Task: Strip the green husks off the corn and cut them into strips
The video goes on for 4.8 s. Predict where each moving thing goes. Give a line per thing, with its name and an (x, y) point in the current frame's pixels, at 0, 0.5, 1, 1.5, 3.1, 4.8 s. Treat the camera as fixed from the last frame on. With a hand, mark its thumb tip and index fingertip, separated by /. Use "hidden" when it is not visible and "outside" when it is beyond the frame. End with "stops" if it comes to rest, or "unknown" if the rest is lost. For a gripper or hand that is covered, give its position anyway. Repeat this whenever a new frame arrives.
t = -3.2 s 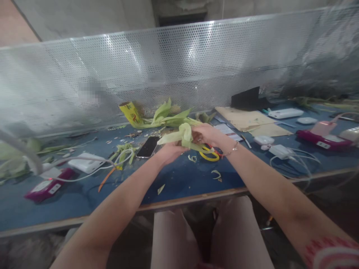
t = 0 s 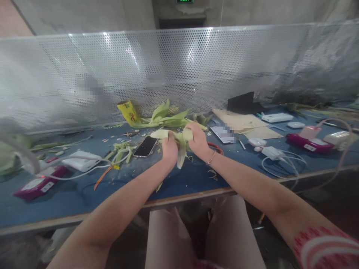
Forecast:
left hand: (171, 130)/(176, 138) (172, 128)/(175, 134) (169, 128)/(172, 131) (184, 133)/(182, 139) (182, 132)/(181, 136) unknown
right hand: (189, 133)/(184, 131) (189, 128)/(187, 127) (198, 119)/(196, 122) (194, 130)/(192, 125) (184, 132)/(184, 136) (189, 124)/(185, 135)

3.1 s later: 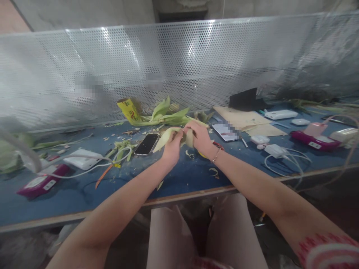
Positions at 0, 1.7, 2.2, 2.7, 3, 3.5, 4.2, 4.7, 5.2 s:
pale green knotted corn husk strips: (183, 134) (180, 136) (182, 136) (188, 135) (191, 133) (192, 134) (190, 133) (188, 133) (187, 131)
right hand: (185, 129)/(184, 133) (190, 122)/(186, 133) (189, 120)/(188, 133) (199, 114)/(193, 129) (203, 111)/(195, 127) (204, 112)/(196, 126) (201, 113)/(195, 128) (191, 120)/(191, 131) (198, 112)/(193, 124)

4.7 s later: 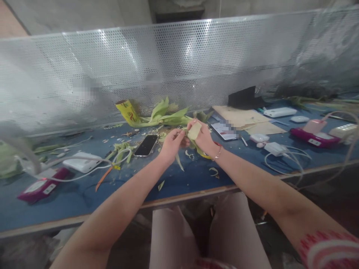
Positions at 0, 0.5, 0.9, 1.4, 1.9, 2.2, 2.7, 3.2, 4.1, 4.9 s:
pale green knotted corn husk strips: (187, 134) (187, 132) (185, 130) (180, 133) (179, 133) (179, 133) (179, 133) (178, 132) (180, 133) (181, 133)
left hand: (188, 131)/(185, 135) (185, 135)/(184, 128) (186, 136)/(179, 122) (181, 136)/(178, 123) (179, 132)/(180, 123) (180, 135)/(180, 123) (180, 132)/(179, 126) (178, 129)/(175, 121) (179, 128)/(177, 132) (182, 130)/(179, 135)
right hand: (190, 121)/(190, 132) (196, 112)/(192, 124) (197, 119)/(196, 120) (184, 135)/(186, 131) (184, 136)/(183, 135) (188, 134)/(185, 133) (184, 133)/(185, 135) (181, 133)/(183, 135) (182, 126)/(183, 130) (183, 125)/(184, 130)

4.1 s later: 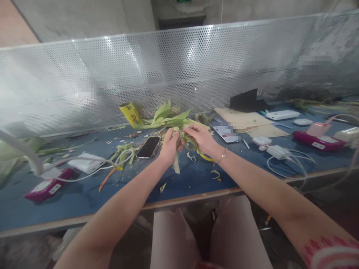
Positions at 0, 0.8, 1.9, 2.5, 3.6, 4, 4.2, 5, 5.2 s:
pale green knotted corn husk strips: (182, 135) (184, 135) (186, 135) (184, 136) (183, 137) (183, 137) (183, 137) (187, 139) (188, 142)
left hand: (181, 130)/(179, 134) (185, 133)/(181, 137) (186, 137)/(183, 135) (185, 132)/(181, 137) (186, 134)/(183, 135) (189, 137)/(185, 135) (188, 136)/(186, 134) (188, 143)/(186, 138) (188, 141)/(191, 144)
right hand: (184, 128)/(186, 132) (185, 128)/(186, 132) (188, 125)/(190, 130) (187, 128)/(189, 134) (186, 127)/(190, 134) (186, 128)/(188, 134) (186, 127)/(187, 133) (187, 135)/(188, 134) (188, 137)/(187, 135)

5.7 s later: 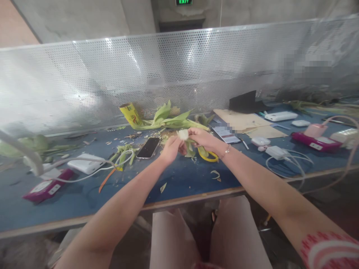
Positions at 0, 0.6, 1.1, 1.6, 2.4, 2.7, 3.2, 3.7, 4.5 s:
left hand: (186, 134)/(181, 146) (186, 140)/(183, 132) (181, 137)/(180, 133) (180, 130)/(182, 137) (180, 129)/(179, 135) (176, 129)/(177, 141) (174, 138)/(178, 133) (177, 141)/(174, 131) (176, 127)/(177, 126)
right hand: (187, 139)/(186, 137) (187, 129)/(177, 132) (183, 132)/(177, 131) (184, 141)/(182, 128) (185, 140)/(181, 128) (183, 147)/(177, 129) (176, 151)/(175, 129) (185, 128)/(181, 133) (182, 137)/(180, 137)

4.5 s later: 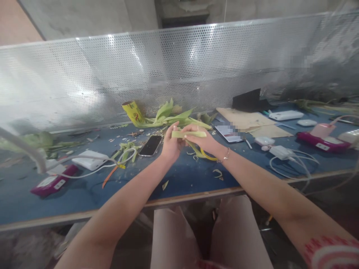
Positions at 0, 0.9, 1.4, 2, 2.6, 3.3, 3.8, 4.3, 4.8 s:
left hand: (179, 125)/(179, 124) (180, 129)/(184, 132) (180, 127)/(183, 131) (179, 128)/(182, 131) (177, 127)/(180, 127) (184, 130)/(184, 128) (187, 131)/(183, 127) (187, 132)/(184, 129) (192, 137)/(187, 133)
right hand: (185, 135)/(182, 135) (187, 128)/(189, 128) (187, 138)/(183, 131) (183, 148)/(175, 142) (185, 142)/(179, 142) (186, 130)/(190, 134) (186, 131)/(191, 135) (187, 131)/(190, 135) (188, 139)/(191, 140)

